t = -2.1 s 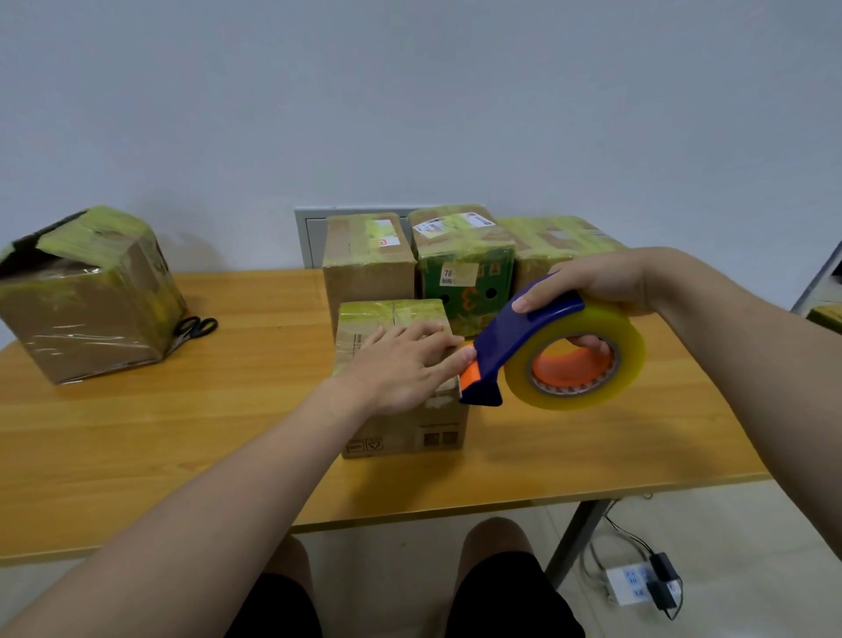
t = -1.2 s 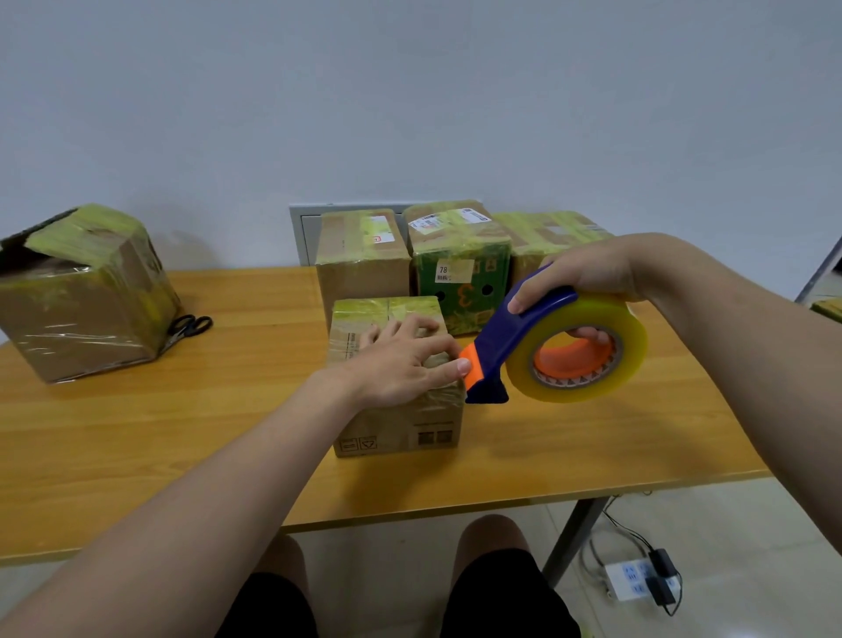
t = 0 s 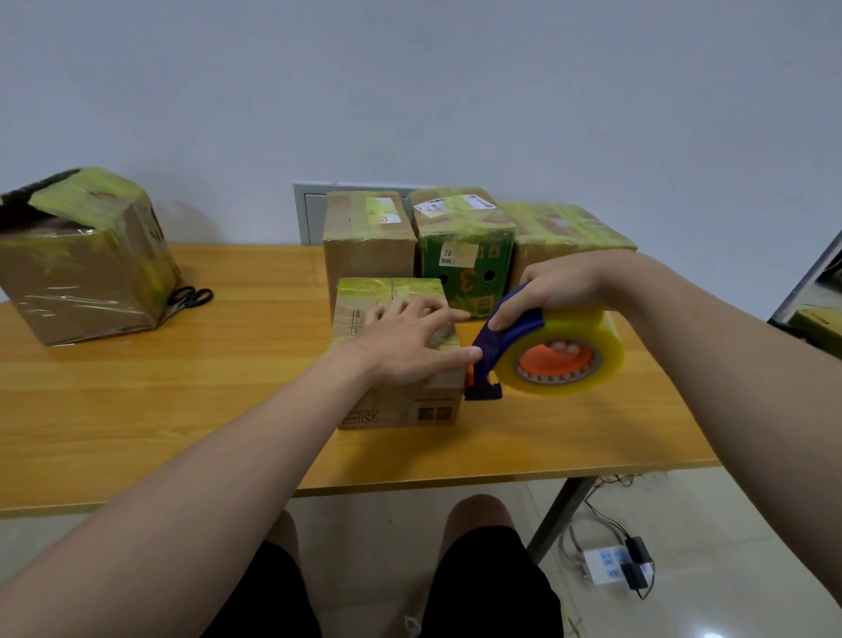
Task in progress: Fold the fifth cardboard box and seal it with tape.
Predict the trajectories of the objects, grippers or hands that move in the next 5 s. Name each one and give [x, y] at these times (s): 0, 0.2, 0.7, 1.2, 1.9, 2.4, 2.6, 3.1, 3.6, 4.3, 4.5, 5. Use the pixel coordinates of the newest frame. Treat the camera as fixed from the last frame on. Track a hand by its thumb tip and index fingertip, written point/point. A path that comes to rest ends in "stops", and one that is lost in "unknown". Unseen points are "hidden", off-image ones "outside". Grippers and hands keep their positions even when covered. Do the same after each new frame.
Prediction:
blue tape dispenser with yellow roll: [545, 350] [546, 285] [434, 245] [426, 254] [427, 255] [427, 254] [430, 254] [432, 253] [445, 251] [494, 244] [481, 251] [341, 255]
small flat cardboard box: [397, 355] [396, 353] [396, 352] [392, 350] [392, 350] [394, 353] [392, 347] [394, 346] [392, 346] [392, 349] [389, 350] [252, 352]
left hand: [480, 349]/[468, 314] [477, 365]/[449, 311] [448, 366]/[437, 331] [365, 314]/[369, 333] [393, 312]/[376, 341] [338, 333]/[318, 303] [405, 353]/[402, 315] [425, 373]/[421, 366] [448, 371]/[436, 368] [475, 359]/[444, 344] [464, 379]/[434, 314] [322, 402]/[287, 320]
right hand: [483, 323]/[508, 337] [493, 255]/[528, 274] [440, 230]/[430, 265] [426, 246]/[415, 267] [434, 249]/[414, 273] [432, 250]/[415, 269] [435, 249]/[415, 271] [442, 249]/[423, 261] [461, 244]/[434, 261] [487, 236]/[482, 252] [468, 244]/[468, 253] [330, 250]/[327, 270]

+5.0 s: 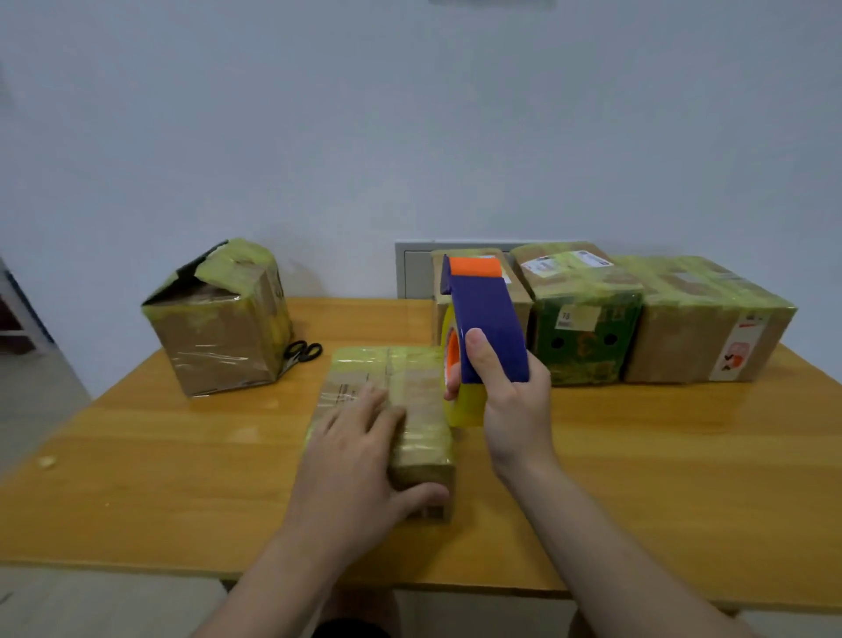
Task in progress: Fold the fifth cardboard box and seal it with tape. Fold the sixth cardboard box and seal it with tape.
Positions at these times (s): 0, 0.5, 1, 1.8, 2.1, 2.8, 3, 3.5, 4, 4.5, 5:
blue tape dispenser with yellow roll: [482, 332] [454, 314] [378, 342] [328, 346] [344, 330] [669, 306] [718, 322] [660, 250] [601, 309] [600, 302] [587, 301]
small flat cardboard box: [384, 428] [376, 363] [391, 338] stops
tall cardboard box with yellow tape: [224, 321] [224, 321] [224, 321] [186, 329] [183, 352] [519, 420] [549, 433] stops
left hand: [454, 488]/[412, 392] [406, 400]/[383, 346] [267, 277]/[250, 301] [136, 275]/[144, 300] [53, 300]/[76, 334] [437, 330]/[411, 394] [500, 356]/[462, 396] [485, 365]/[496, 343] [483, 381]/[498, 347] [443, 297]/[475, 312] [475, 315]/[492, 305]
right hand: [475, 329]/[462, 345] [444, 314]/[439, 322] [368, 343]/[366, 360] [313, 339]/[321, 347] [329, 323]/[334, 336] [643, 316]/[642, 338] [687, 327]/[685, 349] [680, 213]/[651, 275] [614, 244]/[590, 285] [617, 243]/[586, 268] [609, 259]/[580, 274]

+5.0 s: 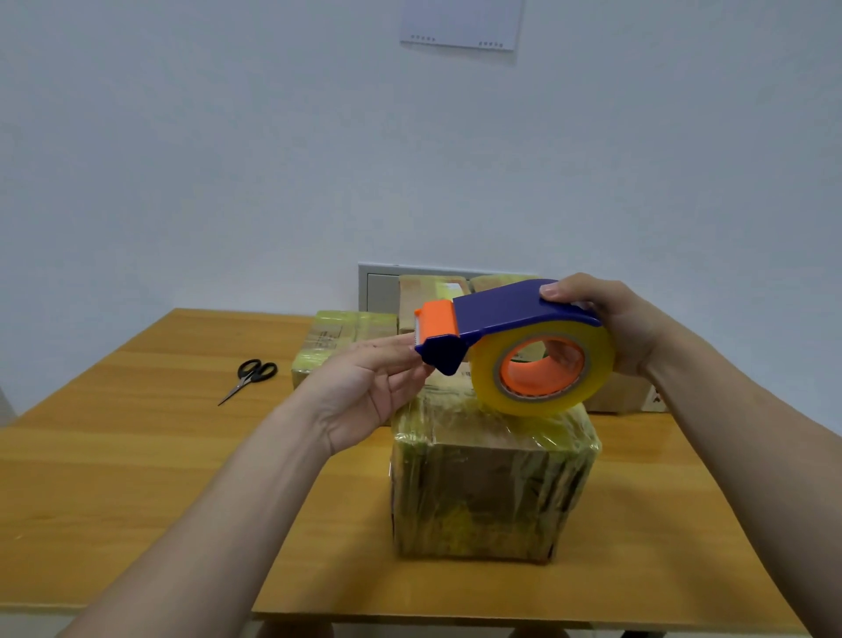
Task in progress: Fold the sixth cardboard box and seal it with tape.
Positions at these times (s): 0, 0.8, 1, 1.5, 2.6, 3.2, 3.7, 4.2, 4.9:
blue tape dispenser with yellow roll: [524, 342] [525, 337] [528, 343] [515, 349] [508, 346] stops
left hand: [423, 349]/[441, 339] [399, 366]/[386, 342] [403, 373]/[392, 356] [404, 371]/[404, 362] [399, 367]/[398, 353] [398, 366]/[397, 358] [392, 380]/[404, 365] [399, 344]/[402, 320] [438, 412]/[436, 367]
right hand: [542, 305]/[519, 316] [536, 282]/[503, 308] [509, 288]/[510, 324] [474, 301]/[492, 329] [464, 293]/[481, 325] [461, 293]/[478, 325] [458, 294]/[475, 325] [462, 293]/[473, 321] [486, 296]/[487, 318]

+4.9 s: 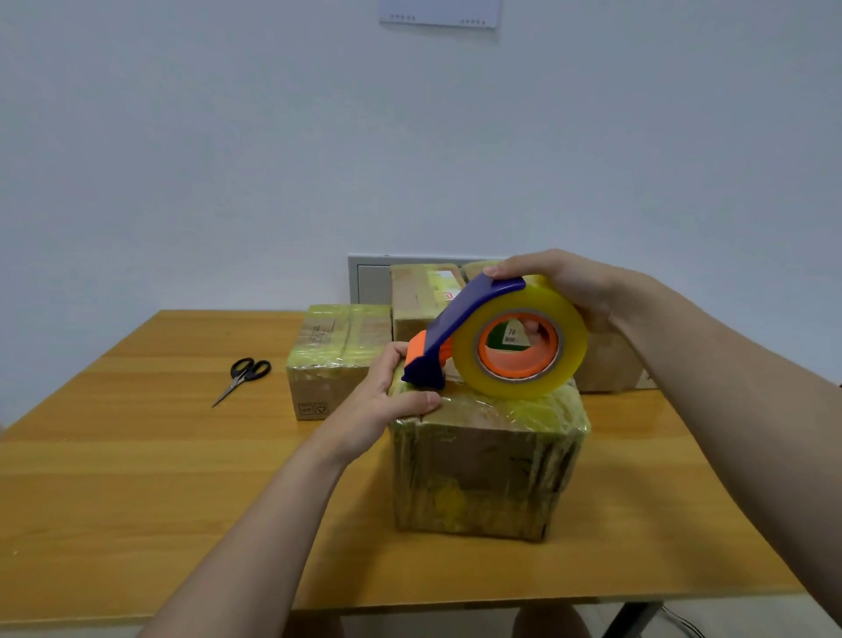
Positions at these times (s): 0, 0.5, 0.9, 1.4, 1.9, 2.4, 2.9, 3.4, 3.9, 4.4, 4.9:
blue tape dispenser with yellow roll: [503, 334] [577, 328] [570, 340] [525, 331] [562, 350] [568, 358] [634, 364] [622, 374] [594, 403] [595, 358] [523, 287]
tall cardboard box with yellow tape: [482, 445] [481, 446] [487, 449] [424, 457] [402, 460] [408, 454] [409, 455] [411, 460] [406, 452] [404, 451] [411, 445]
left hand: [439, 401]/[434, 355] [431, 400]/[431, 362] [505, 430]/[481, 322] [428, 454]/[426, 357] [406, 457]/[402, 350] [520, 421]/[491, 358] [517, 416]/[503, 353] [538, 397]/[523, 351] [527, 409]/[516, 373] [512, 373]/[479, 347] [504, 436]/[471, 355]
right hand: [482, 282]/[484, 304] [558, 279]/[549, 298] [525, 280]/[530, 303] [512, 274]/[502, 297] [527, 285]/[544, 319] [540, 301]/[537, 323] [623, 308]/[602, 328] [574, 318]/[602, 353] [507, 368]/[560, 378] [548, 301]/[605, 319] [532, 222]/[549, 279]

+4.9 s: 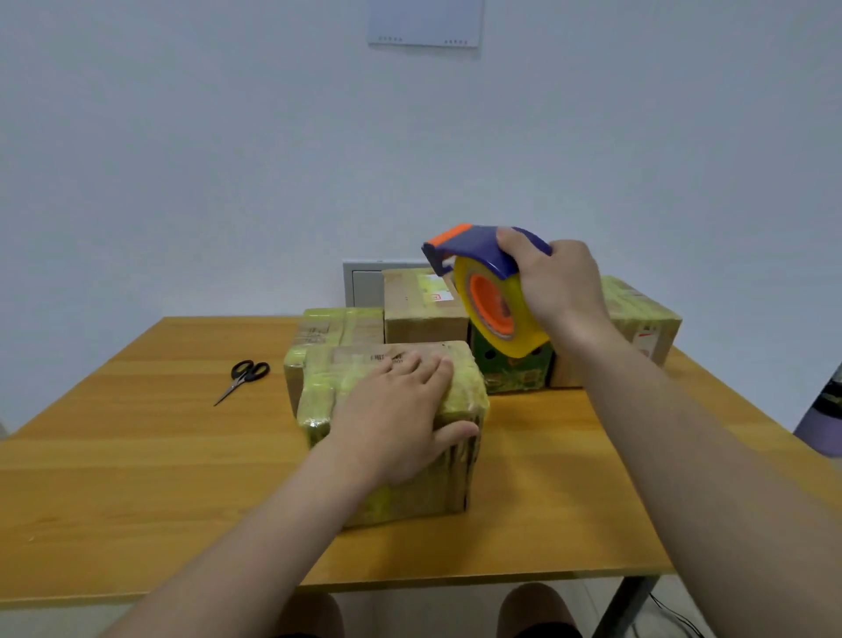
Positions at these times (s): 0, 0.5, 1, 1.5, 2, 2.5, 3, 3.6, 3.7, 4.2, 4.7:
blue tape dispenser with yellow roll: [495, 284] [435, 290] [437, 291] [451, 293] [502, 296] [522, 305] [479, 317] [487, 316] [484, 317] [478, 317] [475, 316]
tall cardboard box with yellow tape: [395, 429] [387, 433] [389, 436] [391, 436] [396, 430] [435, 432] [447, 436] stops
left hand: [481, 420]/[453, 348] [471, 419]/[439, 351] [380, 426]/[351, 374] [404, 420]/[335, 356] [487, 438]/[467, 357] [489, 435]/[480, 399] [498, 434]/[471, 417] [429, 327]/[412, 340] [435, 331]/[415, 345] [444, 341]/[421, 335] [504, 434]/[453, 364]
right hand: [501, 225]/[517, 276] [444, 272]/[442, 317] [448, 278]/[443, 317] [465, 288]/[449, 319] [525, 284]/[497, 311] [548, 262]/[528, 298] [511, 278]/[485, 307] [514, 280]/[495, 323] [512, 282]/[488, 322] [504, 282]/[479, 320] [498, 289]/[481, 320]

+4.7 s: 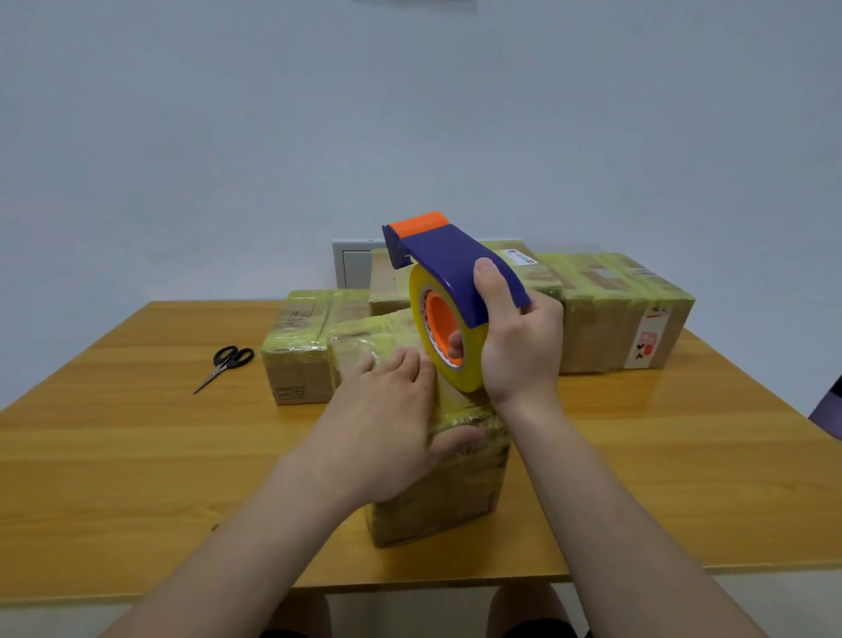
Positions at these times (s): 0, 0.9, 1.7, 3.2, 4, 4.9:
blue tape dispenser with yellow roll: [455, 296] [504, 317] [506, 352] [563, 388] [580, 386] [635, 377]
tall cardboard box with yellow tape: [421, 426] [403, 440] [403, 440] [403, 440] [415, 430] [423, 428]
left hand: [488, 429]/[436, 350] [359, 257]/[400, 291] [365, 359]/[355, 332] [354, 414]/[342, 399] [484, 359]/[493, 347] [537, 380]/[490, 397]
right hand: [481, 264]/[462, 300] [533, 256]/[494, 276] [549, 306]/[501, 319] [544, 323]/[549, 357] [560, 333]/[584, 356] [614, 339]/[594, 352]

